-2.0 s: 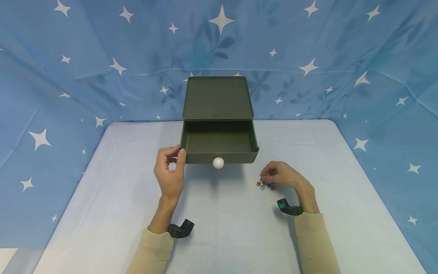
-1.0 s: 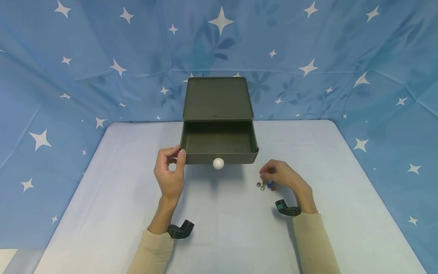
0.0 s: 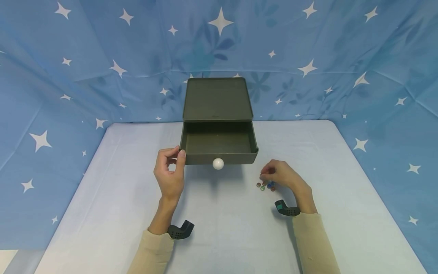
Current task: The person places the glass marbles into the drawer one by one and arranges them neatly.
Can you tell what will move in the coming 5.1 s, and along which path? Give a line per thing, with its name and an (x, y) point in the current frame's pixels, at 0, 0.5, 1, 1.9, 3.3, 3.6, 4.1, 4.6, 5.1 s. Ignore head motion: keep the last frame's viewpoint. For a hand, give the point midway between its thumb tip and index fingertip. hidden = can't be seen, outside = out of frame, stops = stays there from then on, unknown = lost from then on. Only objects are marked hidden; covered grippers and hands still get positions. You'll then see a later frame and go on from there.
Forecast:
dark amber glass marble: (261, 177) (261, 176) (263, 167) (265, 155) (264, 149) (261, 149) (256, 150) stops
right hand: (266, 177) (266, 174) (267, 168) (270, 156) (269, 151) (265, 150) (258, 152) stops

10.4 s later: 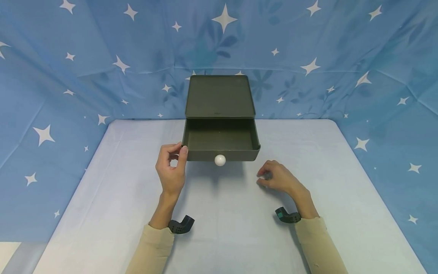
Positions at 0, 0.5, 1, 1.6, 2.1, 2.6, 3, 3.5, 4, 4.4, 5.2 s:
reddish-brown glass marble: hidden (259, 180) (259, 180) (259, 175) (260, 168) (261, 163) (263, 159) (265, 153) (268, 151) (266, 150) (261, 147)
right hand: (263, 180) (263, 179) (263, 179) (263, 175) (264, 169) (266, 164) (267, 161) (270, 155) (271, 151) (270, 151) (264, 148)

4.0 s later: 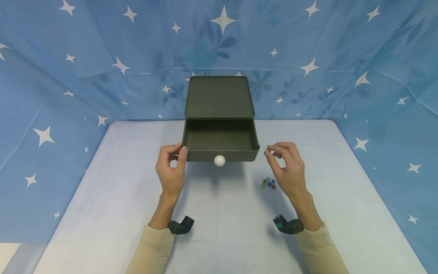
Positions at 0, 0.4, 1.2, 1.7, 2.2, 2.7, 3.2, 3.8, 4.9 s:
reddish-brown glass marble: (267, 151) (265, 150) (260, 147) (258, 146) hidden hidden hidden hidden hidden
right hand: (270, 151) (269, 151) (263, 149) (260, 148) unknown

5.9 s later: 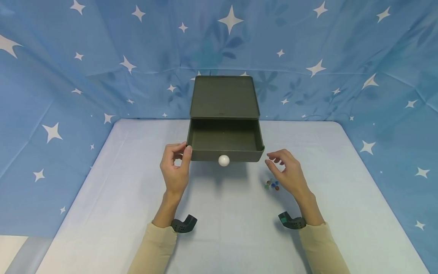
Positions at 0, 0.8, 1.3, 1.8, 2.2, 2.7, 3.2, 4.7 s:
right hand: (271, 160) (270, 164) (270, 166) (269, 169) (269, 171) (269, 175) (270, 177) (272, 182)

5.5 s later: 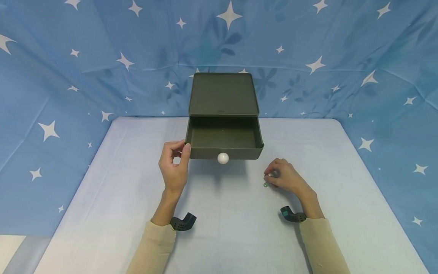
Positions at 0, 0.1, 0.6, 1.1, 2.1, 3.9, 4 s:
yellow-brown glass marble: (266, 176) (266, 176) (266, 175) (266, 172) (267, 166) (269, 158) (269, 158)
right hand: (270, 178) (270, 178) (270, 177) (270, 174) (271, 168) (274, 161) (274, 160)

